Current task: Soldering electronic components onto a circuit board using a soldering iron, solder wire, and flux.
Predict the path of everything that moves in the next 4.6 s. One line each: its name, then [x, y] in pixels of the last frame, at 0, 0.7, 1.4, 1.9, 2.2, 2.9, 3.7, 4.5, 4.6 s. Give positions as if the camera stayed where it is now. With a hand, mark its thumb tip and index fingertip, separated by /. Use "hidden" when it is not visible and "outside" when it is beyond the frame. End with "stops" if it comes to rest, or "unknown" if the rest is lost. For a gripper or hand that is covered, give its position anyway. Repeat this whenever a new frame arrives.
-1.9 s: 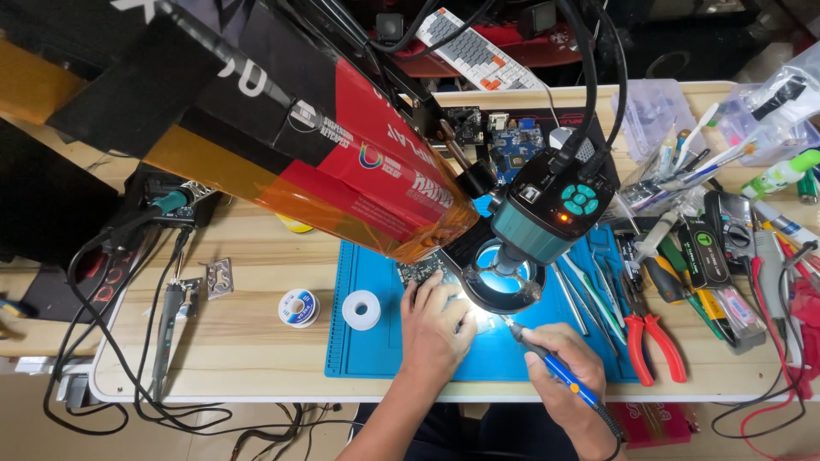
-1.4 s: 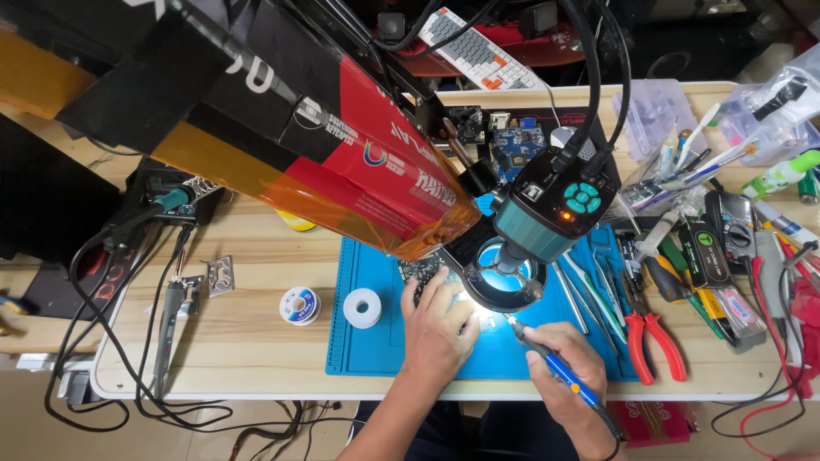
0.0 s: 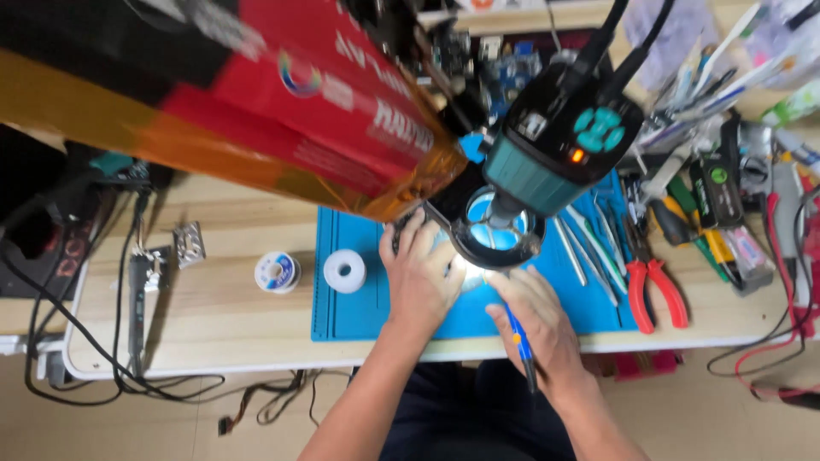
blue soldering iron: [516, 330] [519, 326] [536, 322] [555, 305] [557, 307] [565, 313] [564, 314] [545, 317] [544, 317]
left hand: [452, 257]/[455, 250] [451, 259]/[457, 255] [454, 259]/[456, 256] [454, 259]/[456, 257] [456, 259]/[457, 257] [456, 262]/[461, 238] [478, 288]/[473, 290] [486, 302]/[483, 310] [485, 303]/[482, 309]
right hand: [492, 308]/[489, 275] [494, 311]/[488, 279] [512, 311]/[518, 270] [525, 292]/[520, 269] [529, 292]/[524, 273] [536, 297]/[533, 275] [534, 292]/[529, 271] [499, 301]/[516, 276] [498, 301]/[514, 277]

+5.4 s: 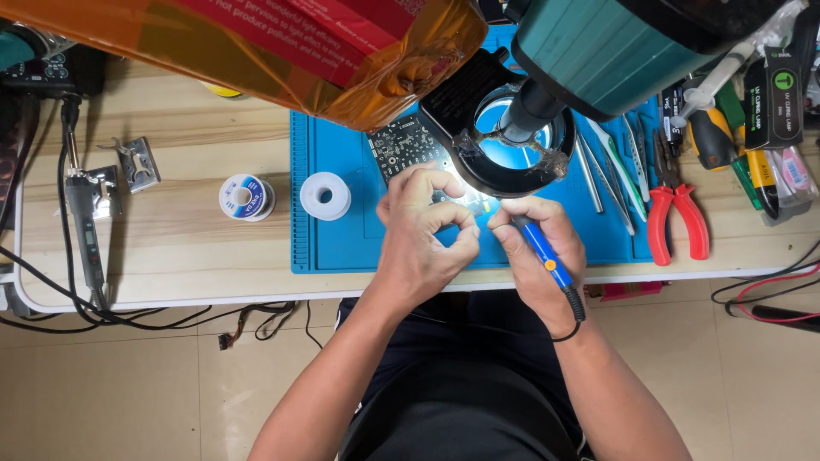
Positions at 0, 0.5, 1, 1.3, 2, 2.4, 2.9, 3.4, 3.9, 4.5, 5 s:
blue soldering iron: [539, 246] [540, 246] [540, 246] [545, 245] [560, 236] [588, 250] [581, 252] stops
black circuit board: [424, 170] [425, 174] [426, 173] [425, 170] [436, 165] [443, 166] [446, 174] [445, 175] [446, 179] stops
left hand: [473, 232]/[464, 239] [476, 228]/[476, 225] [478, 223]/[475, 233] [477, 223]/[472, 232] [451, 188]/[449, 197] [451, 179]/[451, 185] [454, 179]/[448, 177] [454, 172]/[455, 178] [447, 172]/[450, 183] [450, 172]/[443, 163] [451, 168]/[446, 169]
right hand: [501, 224]/[509, 208] [493, 221]/[508, 204] [493, 224]/[510, 204] [504, 220]/[514, 205] [533, 212]/[528, 195] [556, 218]/[541, 200] [550, 220]/[541, 204] [549, 228]/[541, 207] [544, 234]/[537, 213] stops

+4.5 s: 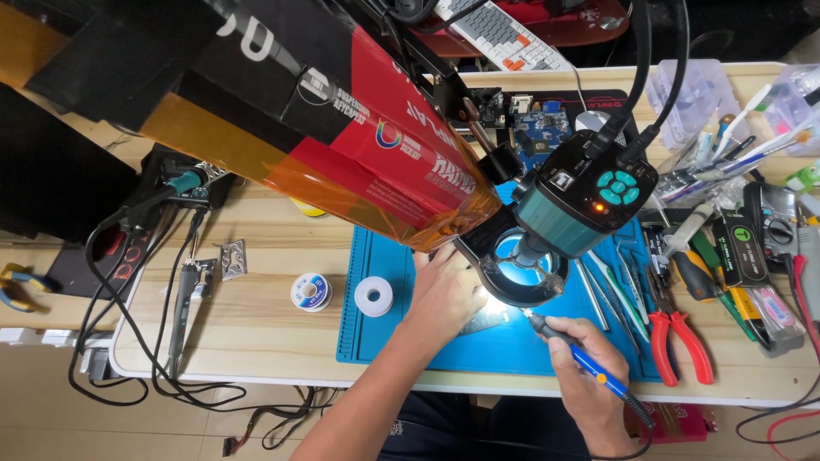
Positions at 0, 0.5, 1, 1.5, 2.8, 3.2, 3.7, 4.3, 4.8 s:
left hand: [475, 283]/[469, 275] [476, 280]/[472, 280] [477, 279]/[475, 284] [477, 278]/[473, 275] [480, 280]/[462, 257] [476, 283]/[469, 286] [479, 283]/[470, 277] [479, 281]/[472, 279] [474, 285]/[466, 292]

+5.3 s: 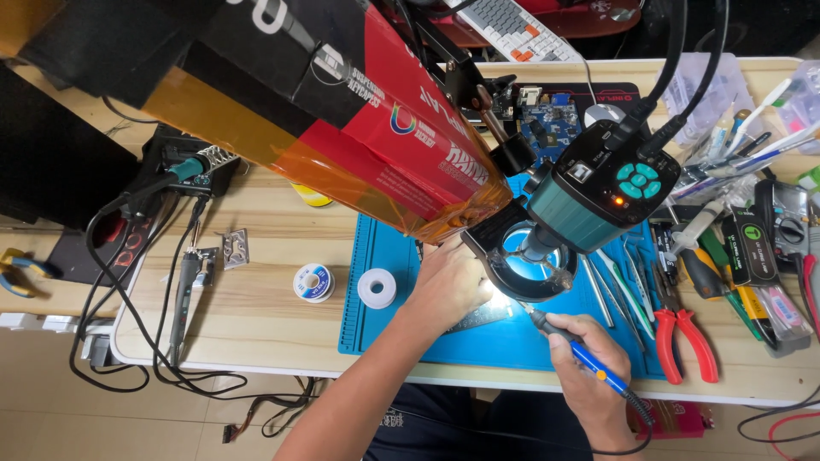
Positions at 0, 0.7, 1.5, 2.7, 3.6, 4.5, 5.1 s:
left hand: [480, 283]/[476, 286] [481, 280]/[479, 285] [482, 278]/[477, 283] [487, 281]/[489, 274] [490, 284]/[491, 277] [490, 285]/[488, 276] [488, 290]/[486, 284]

